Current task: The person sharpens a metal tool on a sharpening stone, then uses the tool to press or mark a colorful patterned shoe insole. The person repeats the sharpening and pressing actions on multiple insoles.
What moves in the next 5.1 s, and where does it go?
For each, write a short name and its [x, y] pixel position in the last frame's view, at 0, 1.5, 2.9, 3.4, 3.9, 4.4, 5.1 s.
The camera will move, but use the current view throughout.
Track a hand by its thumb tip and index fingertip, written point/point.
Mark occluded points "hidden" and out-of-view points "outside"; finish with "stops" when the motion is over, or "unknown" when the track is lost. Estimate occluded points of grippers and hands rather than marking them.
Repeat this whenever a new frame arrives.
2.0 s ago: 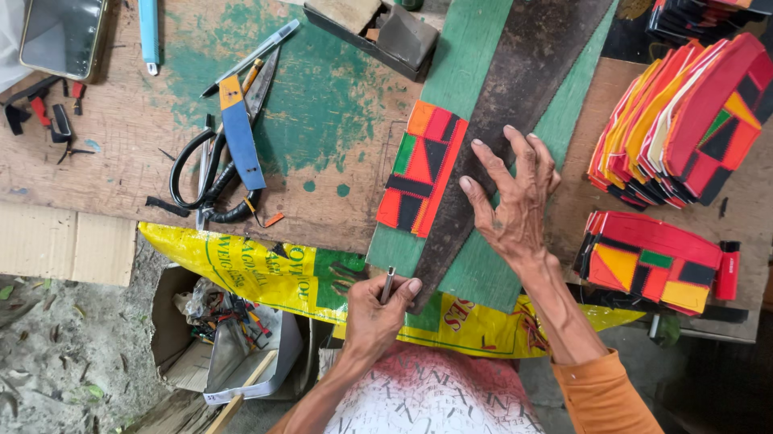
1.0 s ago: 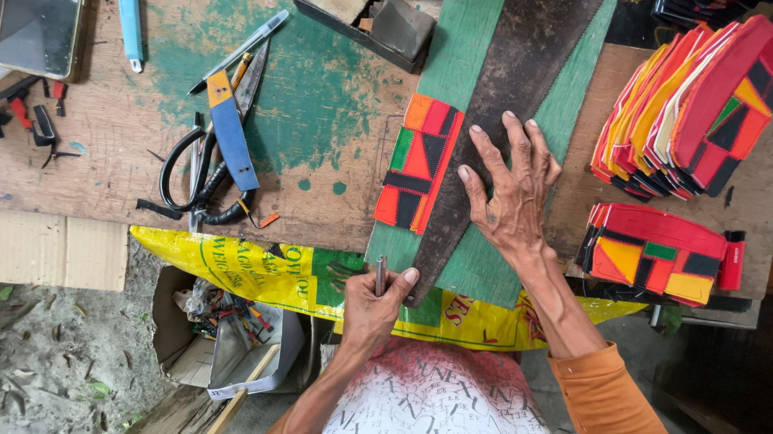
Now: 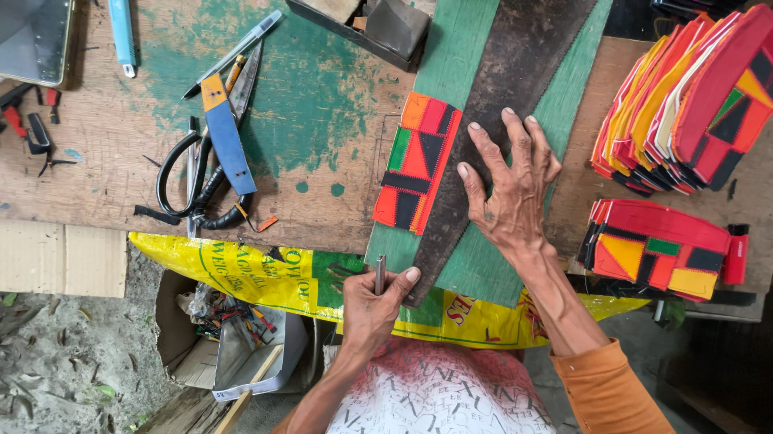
slim metal cutting tool: [380, 275] [380, 274] [322, 275] [375, 300] [375, 220] [408, 187] [413, 185]
dark rusty saw blade: [499, 108] [495, 107] [491, 115] [494, 116] [491, 116] stops
left hand: [414, 274]/[413, 293] [412, 271]/[410, 293] [365, 250]/[364, 222] [399, 262]/[394, 247] [415, 182]/[409, 176] [441, 152]/[436, 145] [445, 152]/[439, 145]
right hand: [464, 170]/[474, 131] [462, 173]/[465, 138] [435, 221]/[462, 149] stops

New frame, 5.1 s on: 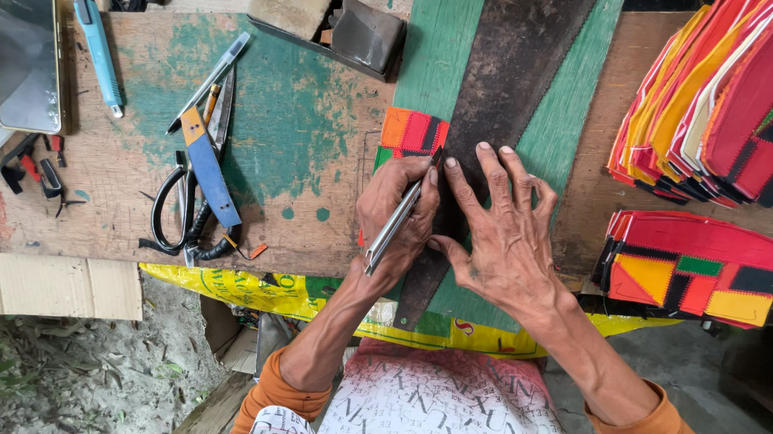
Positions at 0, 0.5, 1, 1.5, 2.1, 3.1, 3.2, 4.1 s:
slim metal cutting tool: [397, 218] [409, 222] [410, 236] [391, 321] [372, 305] [403, 230] [409, 229] [413, 230]
left hand: [433, 175]/[425, 168] [442, 178]/[432, 173] [438, 189]/[426, 189] [417, 266]/[409, 257] [408, 256]/[403, 249] [436, 182]/[428, 173] [438, 180]/[430, 174] [441, 185]/[430, 186]

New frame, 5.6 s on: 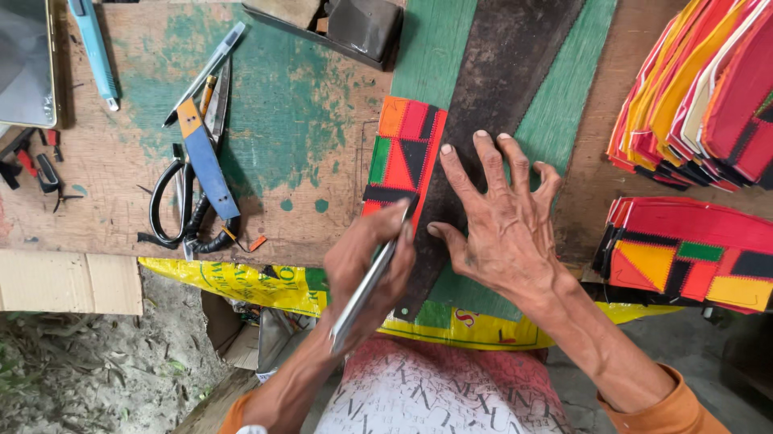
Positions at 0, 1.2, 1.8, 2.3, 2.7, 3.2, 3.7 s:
slim metal cutting tool: [367, 285] [384, 220] [382, 290] [383, 286] [383, 285] [384, 283] [384, 277]
dark rusty saw blade: [486, 113] [494, 106] [490, 100] [497, 103] stops
left hand: [411, 220]/[403, 213] [430, 188]/[411, 188] [412, 298]/[419, 303] [417, 294]/[424, 301] [418, 293]/[425, 300] [420, 291]/[427, 299] [423, 288]/[425, 299]
right hand: [442, 228]/[449, 146] [442, 226]/[453, 150] [457, 188]/[456, 156] [453, 190]/[464, 142] [454, 188]/[465, 140] [459, 187]/[458, 138] [451, 196]/[460, 139]

